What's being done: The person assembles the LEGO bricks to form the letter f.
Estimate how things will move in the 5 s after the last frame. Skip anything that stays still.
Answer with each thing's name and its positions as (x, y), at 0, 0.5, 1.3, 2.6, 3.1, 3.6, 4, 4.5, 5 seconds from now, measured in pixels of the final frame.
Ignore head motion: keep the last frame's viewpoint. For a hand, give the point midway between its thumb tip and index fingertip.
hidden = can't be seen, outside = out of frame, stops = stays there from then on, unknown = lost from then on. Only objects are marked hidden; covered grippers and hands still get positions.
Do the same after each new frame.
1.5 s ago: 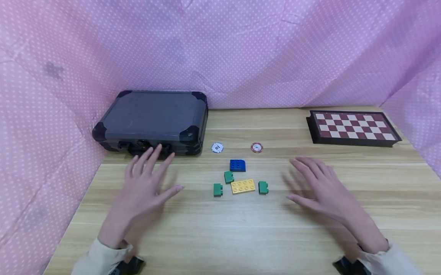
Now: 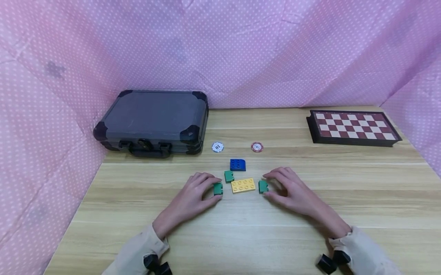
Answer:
small green brick: (218, 189) (218, 189) (219, 190) (222, 192) (225, 195) (228, 197) stops
small green brick: (263, 186) (263, 186) (263, 187) (264, 186) (264, 186) (264, 186) (261, 186) (257, 187) (251, 189)
left hand: (220, 191) (220, 191) (220, 192) (223, 195) (225, 197) stops
right hand: (264, 188) (264, 189) (264, 190) (264, 189) (265, 189) (264, 189) (261, 191) (257, 191) (251, 192)

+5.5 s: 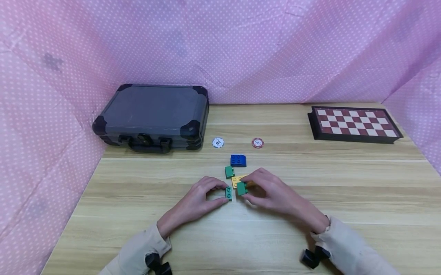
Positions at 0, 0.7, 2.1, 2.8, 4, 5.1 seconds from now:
small green brick: (242, 188) (234, 191) (231, 191) stops
right hand: (241, 192) (233, 195) (227, 194) stops

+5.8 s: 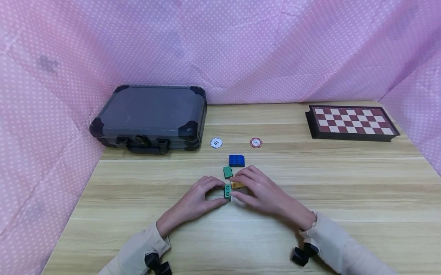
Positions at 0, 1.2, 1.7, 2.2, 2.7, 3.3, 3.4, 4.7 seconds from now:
right hand: (229, 189) (243, 182) (242, 184) (243, 183) (243, 182) (236, 187) (236, 188) (231, 192)

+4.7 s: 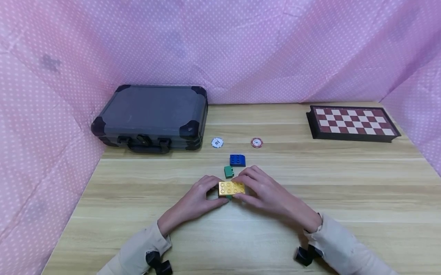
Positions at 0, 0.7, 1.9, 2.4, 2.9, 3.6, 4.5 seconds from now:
right hand: (232, 191) (232, 192) (232, 190) (235, 174) (233, 174) stops

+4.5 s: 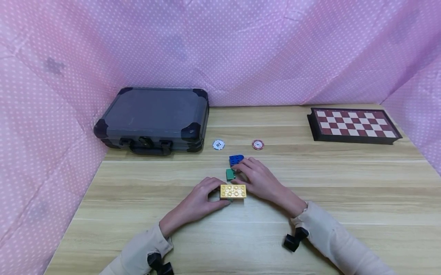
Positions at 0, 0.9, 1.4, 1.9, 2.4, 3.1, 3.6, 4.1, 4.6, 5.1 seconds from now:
small green brick: (231, 174) (238, 173) (242, 171) (239, 176) (236, 183) (232, 188) stops
right hand: (231, 177) (238, 176) (243, 175) (240, 180) (235, 187) (230, 191) (229, 192) stops

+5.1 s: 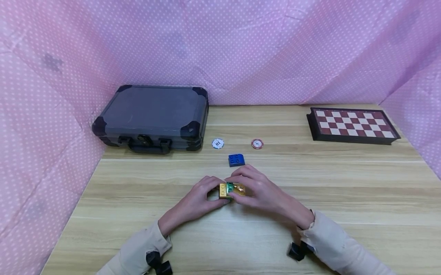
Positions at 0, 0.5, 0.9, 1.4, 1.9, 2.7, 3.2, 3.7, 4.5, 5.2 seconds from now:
right hand: (225, 191) (225, 191) (225, 191) (226, 191) (227, 188) (240, 171) (240, 166) stops

